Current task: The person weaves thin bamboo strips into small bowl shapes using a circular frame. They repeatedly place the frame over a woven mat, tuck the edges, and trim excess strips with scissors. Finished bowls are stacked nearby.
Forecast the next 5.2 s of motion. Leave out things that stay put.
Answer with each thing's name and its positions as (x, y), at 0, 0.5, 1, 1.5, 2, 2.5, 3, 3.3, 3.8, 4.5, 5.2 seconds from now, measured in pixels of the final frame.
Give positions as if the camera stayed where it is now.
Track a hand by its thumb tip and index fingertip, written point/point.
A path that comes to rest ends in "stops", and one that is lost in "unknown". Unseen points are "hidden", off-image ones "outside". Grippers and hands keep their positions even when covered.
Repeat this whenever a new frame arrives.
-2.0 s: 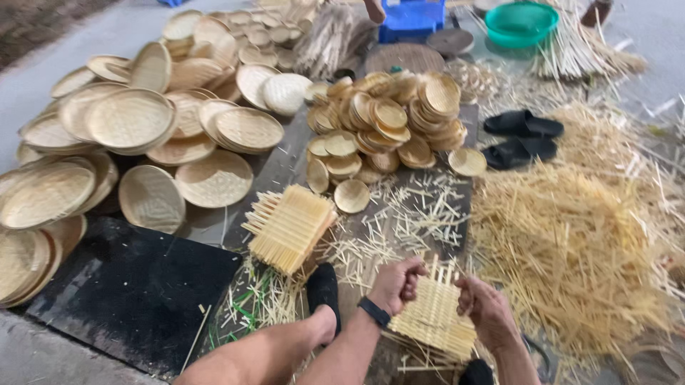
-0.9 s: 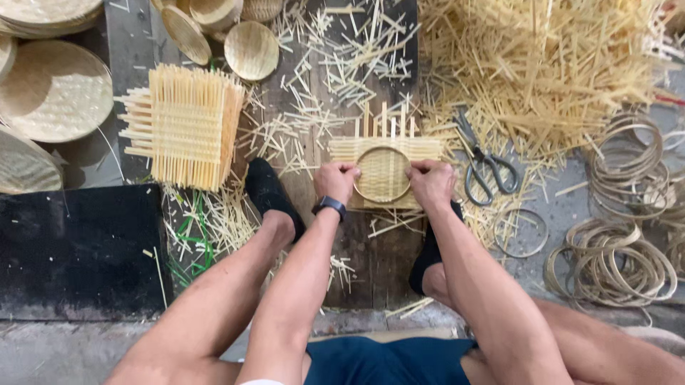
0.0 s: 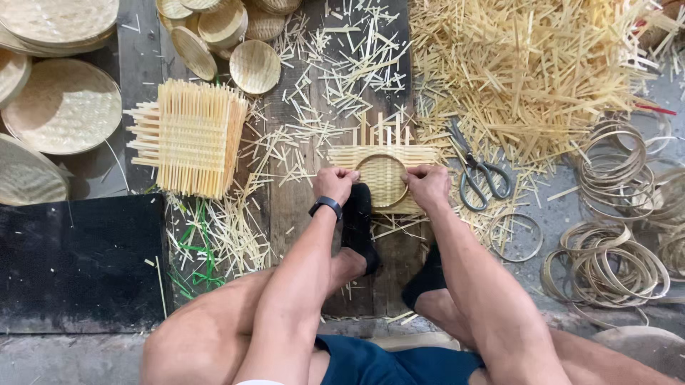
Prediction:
black metal scissors: (476, 171) (476, 171) (476, 171) (476, 171) (476, 171) (476, 171) (476, 171) (474, 179) (466, 183) (499, 199) (458, 186)
woven bamboo mat: (382, 176) (382, 176) (392, 183) (387, 188) (387, 194) (377, 196) (400, 174) (396, 197) (388, 182) (405, 174) (398, 173)
thin bamboo ring: (380, 181) (382, 187) (389, 188) (385, 196) (386, 197) (376, 197) (396, 178) (393, 198) (386, 184) (401, 175) (395, 173)
round wooden mold with square knob: hidden hidden hidden hidden hidden hidden (390, 183) (391, 198) (386, 183) (401, 175) (395, 173)
left hand: (356, 175)/(351, 176) (358, 178)/(352, 177) (388, 157)/(386, 158) (381, 161)/(379, 166) (373, 159)/(362, 155) (355, 177)/(353, 183) (391, 204)/(389, 185) (384, 218)/(386, 206) (394, 193)/(392, 172) (392, 192)/(399, 167) (397, 189)/(398, 164)
right hand: (405, 176)/(410, 172) (403, 177)/(412, 178) (378, 207)/(376, 216) (401, 175)/(408, 182) (366, 157)/(372, 159) (358, 169)/(366, 167) (528, 180)/(541, 178) (475, 200)/(486, 188) (463, 206)/(473, 204) (486, 209)/(491, 203) (451, 204)/(466, 192)

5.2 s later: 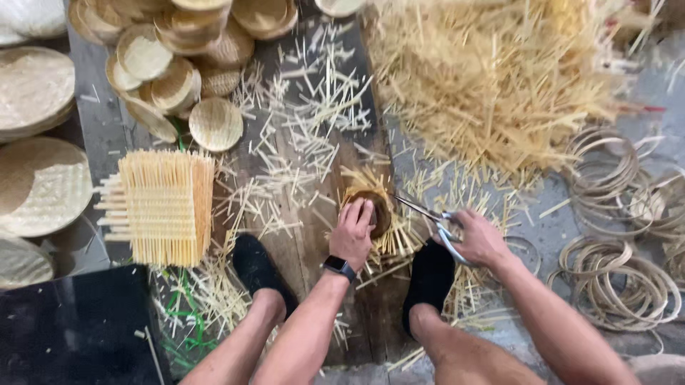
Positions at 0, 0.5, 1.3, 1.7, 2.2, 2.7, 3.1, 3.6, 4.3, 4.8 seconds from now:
black metal scissors: (439, 220) (425, 213) (419, 210) (419, 211) (418, 207) (414, 209) (409, 208) (403, 206) (405, 211) (421, 199)
woven bamboo mat: (370, 214) (363, 218) (359, 215) (352, 215) (350, 213) (352, 213) (353, 214) (355, 219) (354, 222) (358, 225)
thin bamboo ring: (368, 214) (362, 219) (359, 217) (353, 217) (350, 217) (353, 217) (353, 216) (355, 219) (354, 222) (358, 225)
round wooden mold with square knob: (368, 214) (361, 218) (358, 217) (353, 218) (351, 218) (355, 219) (353, 217) (356, 220) (355, 223) (359, 226)
left hand: (372, 229)/(370, 204) (371, 225)/(353, 203) (377, 229)/(365, 207) (362, 227)/(344, 203) (355, 234)/(359, 208) (365, 228)/(349, 208) (356, 230)/(350, 206) (366, 227)/(363, 205) (352, 238)/(356, 210) (355, 239)/(363, 213)
right hand: (434, 239)/(452, 220) (439, 215)/(449, 204) (434, 212)/(442, 202) (432, 213)/(441, 200) (427, 218)/(440, 195) (416, 219)/(438, 200) (416, 220)/(436, 198) (416, 216)/(433, 197) (427, 220)/(436, 202) (436, 208)/(452, 212)

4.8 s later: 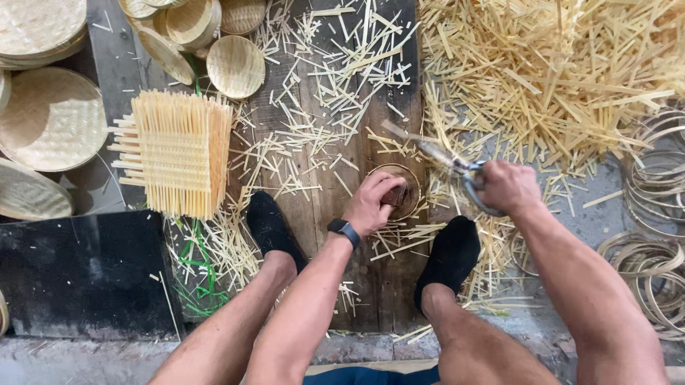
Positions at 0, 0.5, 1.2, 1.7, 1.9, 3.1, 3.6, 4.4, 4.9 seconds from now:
black metal scissors: (462, 170) (515, 156) stops
woven bamboo mat: (392, 191) (406, 200) (399, 192) (412, 207) (413, 205) hidden hidden hidden hidden
thin bamboo ring: (392, 191) (406, 199) (399, 192) (412, 206) (413, 204) hidden hidden hidden hidden
round wooden mold with square knob: (393, 192) (407, 205) (399, 190) (415, 213) (414, 209) (388, 203) (388, 203) hidden hidden
woven bamboo mat: (173, 154) (173, 154) (173, 154) (173, 154) (173, 154) (173, 154) (176, 146) (386, 199) (388, 195)
left hand: (387, 206)/(399, 179) (392, 184)/(390, 177) (385, 202)/(389, 202) (401, 195)/(400, 189) (401, 189)/(404, 182) (251, 156)/(207, 143) (220, 178)/(200, 178) (371, 248)/(374, 227) (358, 204)/(353, 188)
right hand: (476, 182)/(493, 188) (424, 196)/(427, 192) (424, 198)/(425, 203) (410, 213)/(421, 209) (413, 210)/(422, 211) (413, 209)/(407, 213) (423, 208)/(418, 213) (418, 207)/(418, 199) (419, 205)/(418, 196)

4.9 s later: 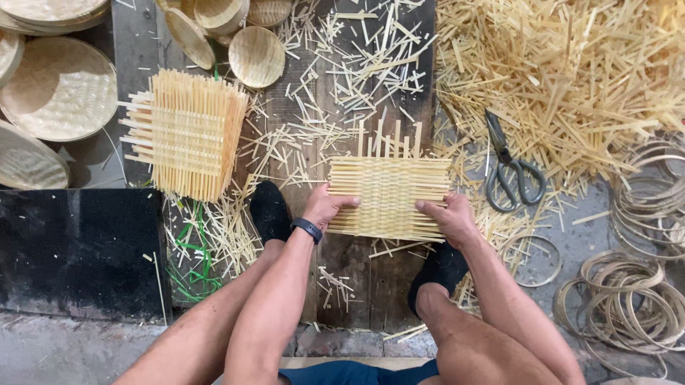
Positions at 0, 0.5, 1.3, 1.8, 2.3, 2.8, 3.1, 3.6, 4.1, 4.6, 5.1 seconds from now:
woven bamboo mat: (387, 195) (392, 185) (391, 180) (391, 180) (391, 180) (391, 180) (391, 180) (391, 180) (391, 180) (395, 180) (399, 185)
thin bamboo ring: (532, 261) (532, 261) (535, 237) (424, 232) (390, 187) (386, 188) (386, 187) (389, 188) (387, 188) (391, 192) (395, 191)
left hand: (358, 201)/(354, 185) (390, 220)/(405, 198) (471, 189)/(461, 188) (396, 183)/(397, 206) (358, 166)/(356, 160) (359, 180)/(356, 175) (361, 180)/(357, 177) (363, 182)/(357, 175) (360, 176)/(358, 173) (398, 166)/(396, 158) (399, 159)/(398, 161)
right hand: (417, 206)/(417, 197) (441, 199)/(443, 193) (545, 258)/(536, 248) (466, 205)/(453, 236) (418, 181)/(425, 175) (413, 182)/(418, 177) (412, 181)/(416, 177) (412, 181)/(417, 177) (413, 179)/(419, 176) (383, 209)/(381, 225) (404, 195)/(410, 202)

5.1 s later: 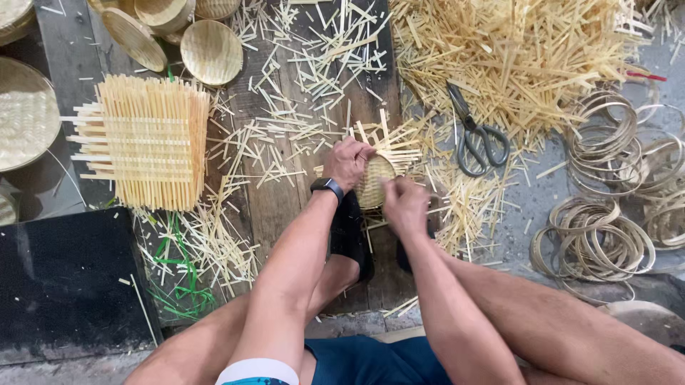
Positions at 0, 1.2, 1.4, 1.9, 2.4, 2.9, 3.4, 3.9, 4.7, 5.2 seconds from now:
black metal scissors: (475, 133) (475, 133) (475, 133) (475, 133) (468, 144) (474, 196) (462, 196) (443, 183) (437, 170) (441, 169)
round wooden mold with square knob: hidden hidden hidden (369, 180) (363, 179) (361, 156) (377, 167) (385, 166) (386, 164) (390, 167)
woven bamboo mat: (374, 176) (365, 183) (368, 178) (366, 173) (359, 181) (359, 157) (376, 164) (381, 163) (382, 164) (386, 167)
thin bamboo ring: (371, 182) (364, 186) (368, 186) (369, 182) (363, 181) (362, 157) (378, 165) (385, 165) (386, 164) (390, 166)
left hand: (372, 150)/(370, 152) (344, 161)/(341, 171) (357, 162)/(344, 145) (369, 208)/(377, 201) (377, 198)/(367, 166) (376, 160)/(349, 147) (393, 162)/(365, 166) (399, 170)/(372, 161) (394, 179)/(384, 153) (395, 180)/(381, 157)
right hand: (381, 184)/(388, 191) (347, 155)/(358, 157) (404, 115)/(407, 129) (516, 158)/(519, 159) (473, 174)/(486, 155) (469, 209)/(487, 208) (462, 208)/(477, 189) (451, 190)/(464, 183) (451, 170)/(458, 162) (453, 167)/(463, 162)

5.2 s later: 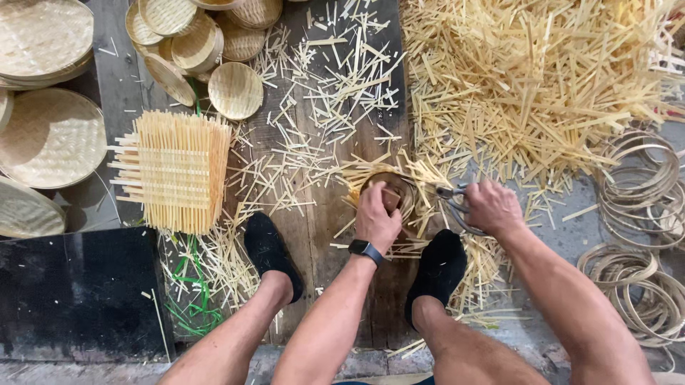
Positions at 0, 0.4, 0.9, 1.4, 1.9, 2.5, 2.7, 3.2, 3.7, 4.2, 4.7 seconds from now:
black metal scissors: (451, 198) (451, 201) (447, 199) (443, 198) (436, 200) (436, 199) (442, 193) (466, 185) (485, 178) stops
round wooden mold with square knob: (387, 198) (384, 200) (383, 205) (373, 202) (372, 206) (374, 205) (378, 207) (381, 206) (383, 203) (392, 211) (392, 204)
woven bamboo mat: (387, 196) (384, 197) (383, 202) (374, 200) (373, 204) (374, 205) (378, 207) (381, 205) (385, 202) (392, 209) (390, 207)
thin bamboo ring: (387, 197) (384, 199) (383, 203) (374, 201) (373, 204) (374, 205) (378, 207) (381, 205) (385, 202) (392, 208) (390, 207)
left hand: (396, 209)/(382, 186) (385, 219)/(391, 198) (397, 218)/(386, 197) (384, 212)/(375, 191) (390, 213)/(368, 193) (375, 216)/(376, 192) (373, 219)/(380, 195) (388, 228)/(382, 198) (402, 141)/(390, 104) (381, 186)/(380, 184) (371, 183)/(373, 184)
right hand: (463, 197)/(475, 192) (463, 201)/(473, 196) (464, 200)/(473, 195) (459, 197)/(469, 194) (451, 201)/(461, 193) (454, 201)/(466, 208) (446, 201)/(466, 188) (475, 190)/(491, 200) (443, 204)/(455, 190) (411, 199)/(414, 198) (414, 206)/(415, 208)

